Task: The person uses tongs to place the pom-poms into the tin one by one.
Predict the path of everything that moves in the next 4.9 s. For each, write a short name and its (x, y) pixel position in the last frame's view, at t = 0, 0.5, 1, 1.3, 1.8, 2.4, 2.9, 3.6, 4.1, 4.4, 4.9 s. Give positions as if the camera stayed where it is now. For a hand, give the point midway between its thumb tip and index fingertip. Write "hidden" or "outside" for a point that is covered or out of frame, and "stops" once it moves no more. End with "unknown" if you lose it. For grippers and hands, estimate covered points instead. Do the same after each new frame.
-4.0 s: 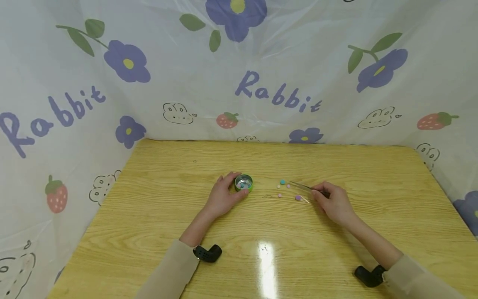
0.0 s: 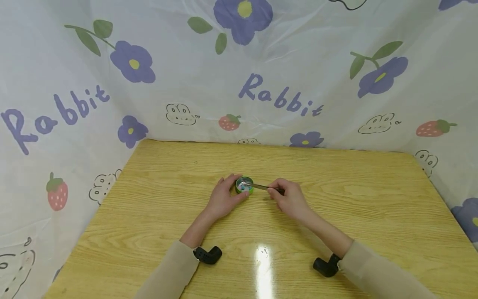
metal tweezers: (264, 188) (262, 189) (262, 188) (263, 187) (275, 191) (292, 193) (301, 196) (315, 201) (319, 205) (320, 206) (322, 211)
right hand: (261, 190) (258, 190) (259, 189) (260, 189) (272, 193) (287, 195) (298, 198) (310, 203) (313, 206) (314, 208) (315, 211)

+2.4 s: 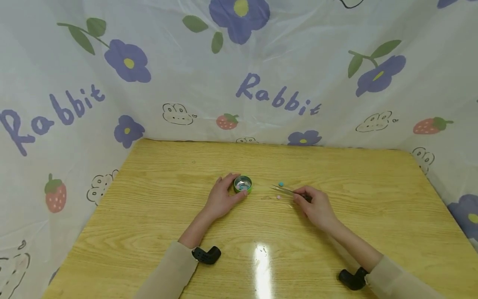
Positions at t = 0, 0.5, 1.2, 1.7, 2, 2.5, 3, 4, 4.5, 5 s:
metal tweezers: (290, 193) (300, 195) (313, 200) (317, 204) (318, 205) (320, 210) (320, 213) (314, 204) (299, 192) (285, 190)
purple pom-pom: (296, 199) (296, 199) (296, 199) (297, 202) (297, 204) (297, 207) (297, 207) (292, 199) (276, 187) (265, 185)
right hand: (285, 194) (296, 197) (308, 202) (312, 205) (312, 207) (313, 210) (315, 213) (308, 205) (293, 193) (280, 191)

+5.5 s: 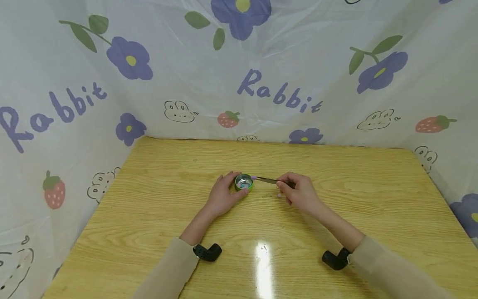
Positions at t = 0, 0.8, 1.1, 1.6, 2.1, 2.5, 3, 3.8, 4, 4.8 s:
metal tweezers: (274, 182) (265, 179) (265, 180) (267, 180) (280, 183) (291, 186) (301, 190) stops
right hand: (269, 183) (260, 181) (260, 181) (261, 182) (276, 185) (286, 187) (296, 192) stops

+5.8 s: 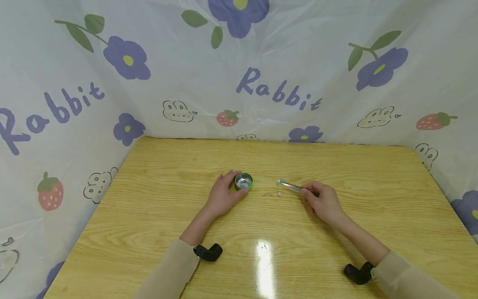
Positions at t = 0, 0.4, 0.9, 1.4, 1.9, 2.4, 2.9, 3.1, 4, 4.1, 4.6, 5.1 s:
metal tweezers: (299, 189) (296, 185) (288, 180) (271, 183) (265, 183) (264, 183) (274, 182) (278, 183) (302, 180) (303, 181) (303, 185) (302, 186)
small cream pom-pom: (279, 181) (276, 178) (267, 174) (251, 178) (244, 178) hidden hidden hidden hidden hidden hidden hidden
right hand: (293, 190) (290, 187) (283, 183) (266, 185) (259, 185) (260, 185) (269, 184) (273, 184) (296, 184) (297, 184) (298, 188) (297, 188)

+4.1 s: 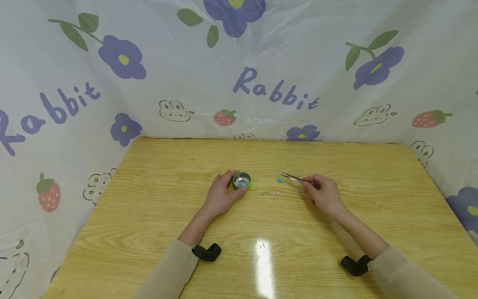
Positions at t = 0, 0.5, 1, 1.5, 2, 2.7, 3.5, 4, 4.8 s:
metal tweezers: (300, 179) (300, 183) (300, 184) (298, 185) (299, 185) (294, 184) (280, 181) (267, 181) (268, 182)
turquoise pom-pom: (280, 180) (280, 180) (279, 180) (278, 180) (278, 179) (275, 178) (260, 175) (247, 176) (243, 183)
right hand: (295, 182) (295, 186) (294, 186) (292, 187) (292, 187) (288, 185) (275, 182) (262, 183) (263, 183)

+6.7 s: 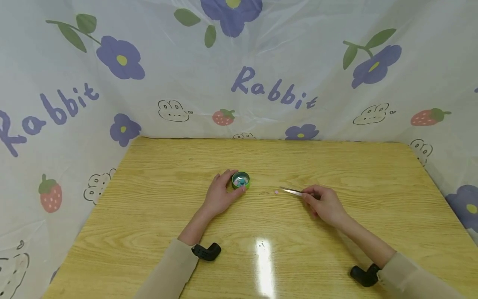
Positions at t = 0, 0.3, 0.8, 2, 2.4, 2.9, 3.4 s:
metal tweezers: (300, 193) (298, 195) (298, 197) (277, 183) (267, 180) (262, 181) (263, 181)
small pink pom-pom: (276, 192) (276, 192) (276, 192) (256, 177) (245, 174) (241, 175) hidden
right hand: (294, 195) (293, 197) (293, 198) (271, 184) (262, 182) (257, 182) (258, 183)

